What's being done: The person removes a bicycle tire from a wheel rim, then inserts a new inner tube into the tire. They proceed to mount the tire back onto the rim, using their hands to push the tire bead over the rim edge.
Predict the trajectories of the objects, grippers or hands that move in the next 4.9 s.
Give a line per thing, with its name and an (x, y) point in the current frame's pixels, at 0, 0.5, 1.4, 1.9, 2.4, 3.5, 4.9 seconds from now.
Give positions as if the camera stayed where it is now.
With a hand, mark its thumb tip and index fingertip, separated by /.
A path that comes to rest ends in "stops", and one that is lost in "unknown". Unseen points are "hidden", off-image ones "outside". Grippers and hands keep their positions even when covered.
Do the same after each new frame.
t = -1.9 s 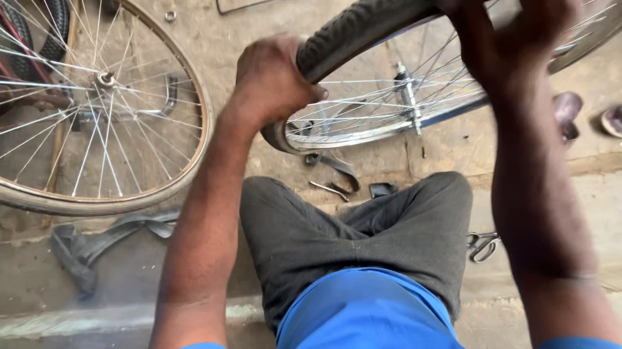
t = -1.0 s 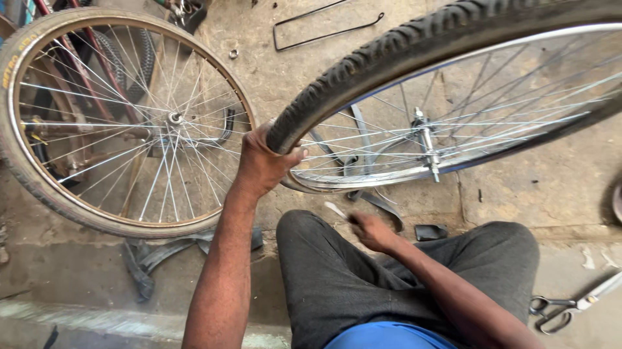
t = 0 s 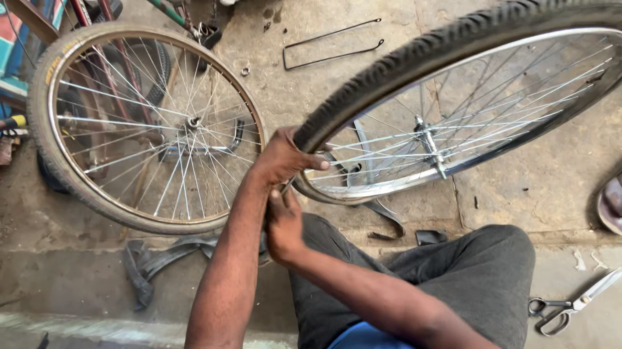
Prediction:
silver-rimmed bicycle wheel with black tire: (430, 134) (415, 127) (426, 134) (429, 133) (433, 136) (445, 131) (478, 138)
metal tire lever: (286, 187) (294, 183) (302, 192) (306, 197) (319, 177) (323, 181) hidden
left hand: (329, 165)/(325, 143) (316, 122)/(291, 128) (329, 122)/(308, 130) (316, 129)/(297, 133) (319, 134)/(301, 136) (325, 133)/(310, 140) (368, 136)/(343, 138)
right hand: (271, 193)/(266, 183) (296, 196)/(293, 188) (271, 210)/(268, 208) (305, 204)/(310, 201) (328, 183)/(321, 180) (333, 195)/(330, 193) (269, 202)/(268, 206)

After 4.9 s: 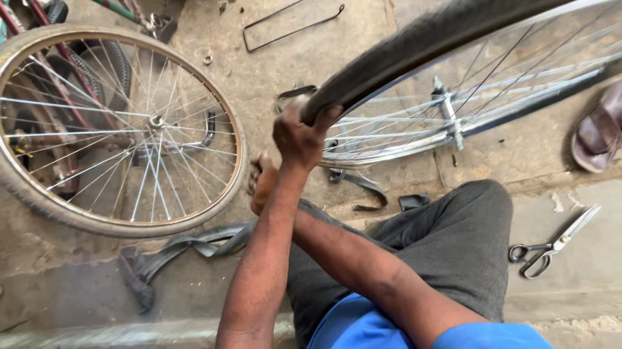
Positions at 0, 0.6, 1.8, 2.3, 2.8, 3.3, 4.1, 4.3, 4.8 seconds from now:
silver-rimmed bicycle wheel with black tire: (447, 102) (457, 107) (475, 102) (467, 105) (472, 110) (475, 101) (492, 104) (486, 99) (475, 83)
metal tire lever: hidden (313, 182) hidden (334, 185) (334, 156) (330, 155) (349, 155) (353, 155) (362, 155)
left hand: (331, 115)/(310, 120) (325, 115)/(310, 118) (359, 92)/(334, 106) (318, 121)/(309, 123) (331, 127)/(320, 126) (332, 108)/(322, 114) (349, 105)/(338, 119) (341, 96)/(332, 109) (349, 98)/(335, 102)
right hand: (250, 194)/(251, 198) (316, 187)/(309, 191) (301, 184)/(297, 186) (341, 188)/(342, 183) (350, 157)/(350, 159) (327, 161)/(332, 165) (302, 173)/(302, 175) (321, 189)/(324, 190) (381, 160)/(374, 160)

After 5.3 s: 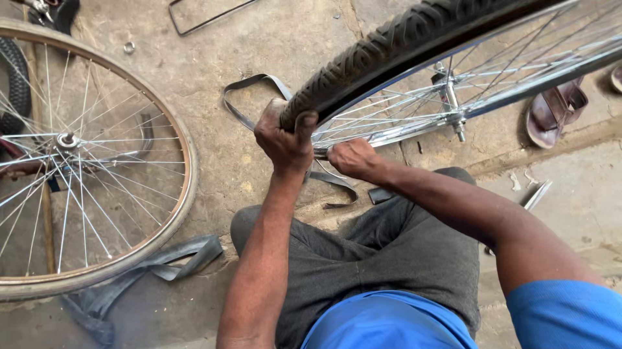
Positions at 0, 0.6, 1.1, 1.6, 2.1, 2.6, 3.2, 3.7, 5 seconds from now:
silver-rimmed bicycle wheel with black tire: (450, 89) (459, 83) (453, 93) (458, 104) (475, 128) (502, 120) (410, 173) (414, 127) (388, 125)
metal tire lever: (323, 153) (331, 176) (317, 187) (313, 157) (320, 165) (326, 172) (323, 211) stops
left hand: (312, 114)/(294, 117) (330, 105)/(306, 114) (301, 132)/(289, 132) (307, 146)/(290, 137) (334, 145)/(310, 125) (356, 139)/(319, 125) (302, 116)/(260, 105) (278, 41)/(251, 53) (270, 62)/(220, 37)
right hand: (338, 156)/(346, 159) (321, 173)/(322, 169) (323, 198)/(319, 190) (332, 174)/(328, 159) (301, 171)/(302, 170) (307, 180)/(309, 176) (422, 76)/outside outside (450, 0)/outside

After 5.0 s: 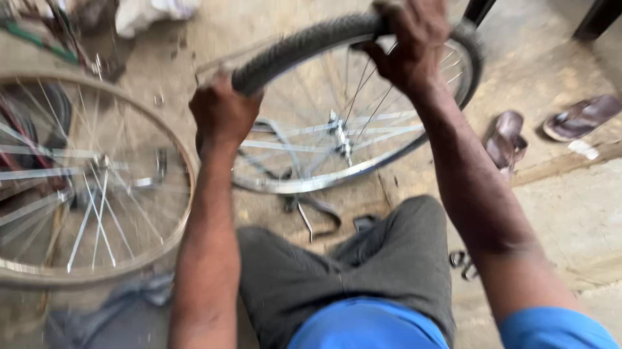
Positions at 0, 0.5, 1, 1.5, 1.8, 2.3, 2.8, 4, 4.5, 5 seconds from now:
silver-rimmed bicycle wheel with black tire: (340, 126) (374, 129) (379, 112) (394, 95) (396, 93) (383, 92) (387, 124) (396, 133) (392, 132) (391, 131)
small dark valve pin: (396, 180) (396, 180) (396, 180) (405, 170) (410, 162) (421, 149) (330, 177) (320, 170) (320, 169) hidden
left hand: (264, 88)/(234, 72) (277, 170)/(258, 171) (312, 142)/(292, 140) (327, 138)/(317, 134) (320, 139)/(307, 133) (320, 140)/(307, 140) (318, 168)/(298, 173) (331, 181)/(313, 170) stops

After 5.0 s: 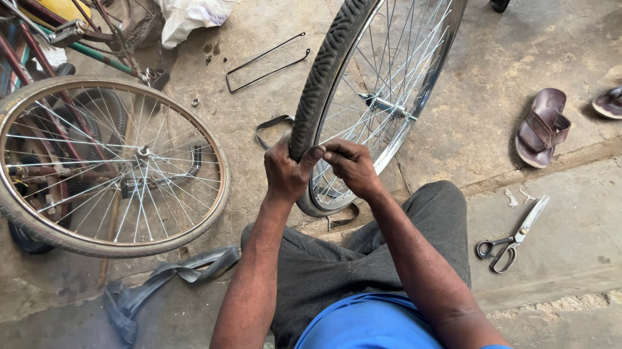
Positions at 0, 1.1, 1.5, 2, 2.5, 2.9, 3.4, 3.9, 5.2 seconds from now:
silver-rimmed bicycle wheel with black tire: (385, 105) (382, 103) (385, 101) (388, 104) (388, 101) (388, 101) (387, 105) (389, 100) (394, 96)
left hand: (323, 151)/(309, 150) (326, 145)/(312, 150) (338, 143)/(325, 137) (341, 146)/(330, 141) (350, 137)/(331, 133) (349, 136)/(331, 134) (352, 136)/(332, 134) (353, 135)/(335, 133) (361, 137)/(341, 137)
right hand: (326, 154)/(320, 153) (356, 141)/(354, 133) (349, 144)/(339, 137) (352, 150)/(349, 142) (344, 142)/(348, 139) (342, 142)/(341, 140) (342, 141)/(338, 150) (349, 142)/(341, 146) (354, 141)/(346, 150)

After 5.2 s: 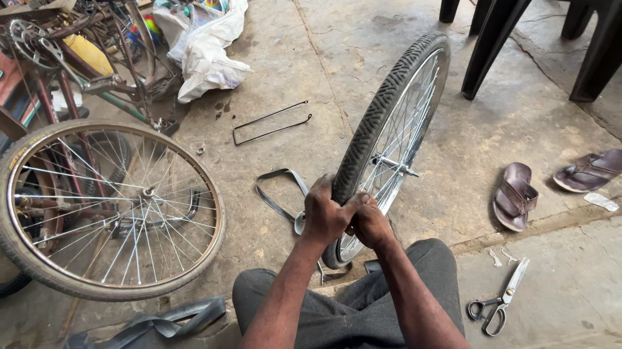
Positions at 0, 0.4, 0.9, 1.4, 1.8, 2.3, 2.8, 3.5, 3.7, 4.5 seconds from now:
silver-rimmed bicycle wheel with black tire: (392, 163) (393, 165) (392, 159) (395, 149) (393, 144) (295, 148) (160, 198) (162, 209) stops
metal tire lever: (321, 272) (321, 272) (321, 272) (321, 272) (321, 272) (321, 272) (321, 272) (317, 249) (314, 255) (263, 141)
long narrow grey rubber rim strip: (290, 206) (290, 206) (290, 206) (290, 206) (290, 206) (290, 206) (290, 206) (290, 206) (290, 206) (227, 152)
left hand: (365, 195)/(346, 194) (371, 192)/(343, 189) (370, 177)/(343, 174) (374, 143)/(344, 140) (348, 145)/(322, 134) (238, 126)/(223, 146) (89, 215)/(57, 223) (256, 158)/(250, 163) (269, 149)/(261, 151) (283, 158)/(296, 160)
right hand: (353, 198)/(345, 206) (352, 207)/(344, 196) (356, 192)/(343, 186) (364, 152)/(354, 150) (337, 160)/(332, 165) (244, 200)/(241, 208) (281, 235)/(276, 229) (325, 271)/(329, 259) (328, 272)/(328, 263) (293, 182)/(295, 186)

